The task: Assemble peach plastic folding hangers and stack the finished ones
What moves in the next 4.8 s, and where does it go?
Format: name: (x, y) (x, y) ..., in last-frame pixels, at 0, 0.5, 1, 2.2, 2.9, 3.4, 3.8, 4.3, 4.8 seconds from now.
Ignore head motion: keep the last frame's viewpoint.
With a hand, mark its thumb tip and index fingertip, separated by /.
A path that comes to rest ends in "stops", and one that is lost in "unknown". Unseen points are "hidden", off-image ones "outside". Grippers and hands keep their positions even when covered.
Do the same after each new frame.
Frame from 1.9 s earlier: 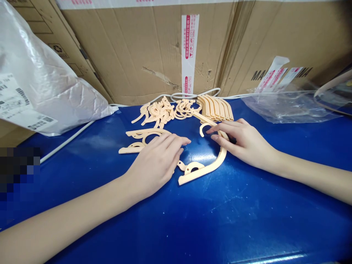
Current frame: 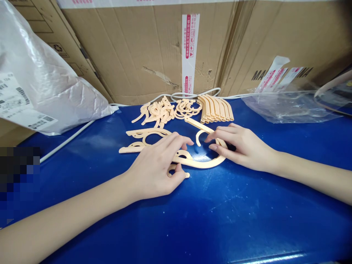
peach folding hanger: (202, 147) (201, 150) (202, 152) (199, 154) (196, 154) (196, 154) (197, 154) (191, 153) (191, 153)
small curved peach hanger clip: (180, 172) (180, 172) (180, 172) (183, 174) (179, 168) (198, 156) (206, 129) (207, 141) (215, 126)
left hand: (177, 164)/(192, 147) (178, 154)/(187, 146) (178, 151)/(173, 160) (174, 181)/(182, 170) (198, 161)/(186, 165) (202, 157)/(195, 156) (193, 164)/(197, 160) (191, 159)/(185, 146) (197, 175)/(197, 169)
right hand: (212, 147)/(207, 144) (211, 161)/(208, 154) (211, 166)/(210, 157) (213, 174)/(208, 163) (212, 176)/(203, 162) (210, 166)/(212, 167) (217, 128)/(215, 138) (218, 137)/(218, 151) (215, 134)/(209, 128)

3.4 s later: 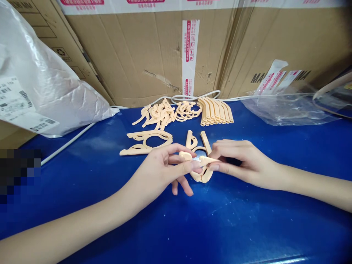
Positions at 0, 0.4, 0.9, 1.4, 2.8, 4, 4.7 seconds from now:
peach folding hanger: (200, 155) (199, 158) (193, 156) (193, 156) (189, 150) stops
small curved peach hanger clip: (200, 160) (207, 132) (208, 144) (216, 129) (219, 140) (220, 148) (219, 151)
left hand: (204, 161)/(197, 160) (195, 167)/(199, 163) (193, 162)/(187, 148) (199, 178)/(199, 172) (191, 161)/(186, 167) (192, 165)/(195, 164) (191, 166)/(194, 165)
right hand: (212, 169)/(214, 171) (218, 132)/(216, 141) (219, 140)/(219, 154) (216, 137)/(210, 131) (221, 142)/(214, 147) (216, 155)/(220, 151) (215, 156)/(219, 154)

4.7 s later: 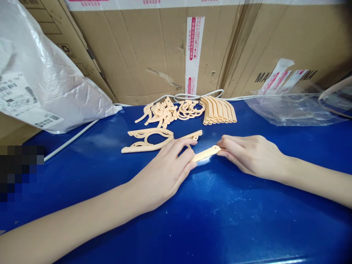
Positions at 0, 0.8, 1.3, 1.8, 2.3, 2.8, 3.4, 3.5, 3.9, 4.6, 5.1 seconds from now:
small curved peach hanger clip: (222, 149) (224, 144) (223, 145) (222, 148) (222, 148) hidden hidden hidden hidden (229, 154) (231, 155)
left hand: (194, 163)/(197, 163) (195, 161)/(195, 164) (195, 162)/(194, 167) (194, 163)/(195, 165) (195, 163)/(194, 165) (195, 163)/(195, 166) (196, 163)/(194, 167) (196, 163)/(195, 167) (196, 163)/(197, 164) (197, 165)/(195, 168) (198, 166)/(195, 171)
right hand: (219, 154)/(222, 153) (217, 150)/(219, 154) (218, 150)/(219, 154) (218, 153)/(223, 151) (218, 152)/(222, 150) (218, 153)/(223, 151) (219, 153)/(225, 152) (219, 153)/(225, 151) (220, 153)/(226, 151) (219, 156)/(226, 157) (220, 158)/(227, 159)

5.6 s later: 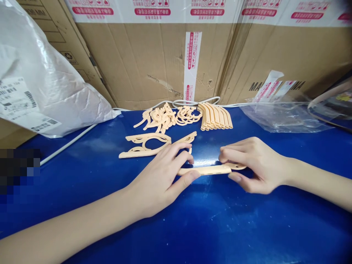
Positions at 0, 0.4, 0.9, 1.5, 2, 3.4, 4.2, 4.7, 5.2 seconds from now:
peach folding hanger: (193, 160) (192, 171) (190, 171) (191, 170) (194, 159) (199, 166) stops
small curved peach hanger clip: (234, 166) (225, 188) (208, 181) (205, 186) (207, 162) (190, 175) stops
left hand: (197, 171)/(194, 168) (195, 170)/(197, 161) (192, 165)/(197, 158) (195, 166)/(191, 148) (188, 166)/(194, 150) (200, 188)/(199, 152) (206, 191)/(196, 144) (206, 190)/(196, 142) (200, 184)/(196, 144)
right hand: (227, 177)/(230, 175) (228, 209)/(223, 209) (224, 199)/(218, 201) (228, 204)/(222, 206) (222, 164)/(211, 166) (213, 159)/(221, 160) (214, 153)/(220, 163) (214, 154)/(217, 164) (212, 155)/(215, 166)

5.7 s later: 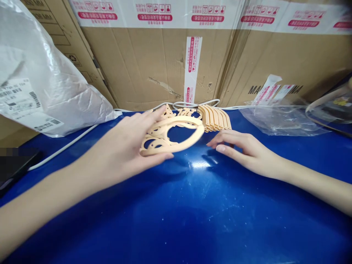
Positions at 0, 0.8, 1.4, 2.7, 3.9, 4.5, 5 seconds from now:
peach folding hanger: (172, 135) (147, 142) stops
left hand: (172, 154)/(167, 109) (144, 154)/(151, 132) (145, 155)/(150, 133) (133, 155)/(138, 126) (125, 157)/(116, 158) (122, 138)/(121, 135) (131, 139)/(129, 141)
right hand: (218, 149)/(210, 151) (211, 167)/(198, 154) stops

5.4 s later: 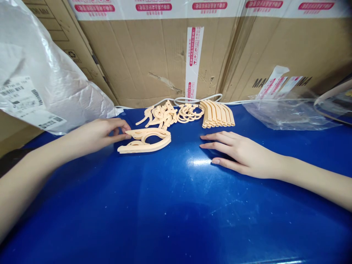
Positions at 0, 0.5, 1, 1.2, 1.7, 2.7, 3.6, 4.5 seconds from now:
left hand: (134, 134)/(131, 136) (131, 134)/(129, 135) (126, 134)/(131, 130) (138, 151)/(141, 122) (137, 150)/(139, 121) (138, 149)/(139, 120) (204, 164)/(211, 138) (194, 169)/(200, 152)
right hand: (213, 162)/(201, 149) (214, 162)/(201, 149) (214, 162)/(201, 149) (214, 162)/(200, 149) (213, 162)/(201, 149) (213, 162)/(200, 149) (214, 163)/(202, 149) (231, 120)/(226, 119)

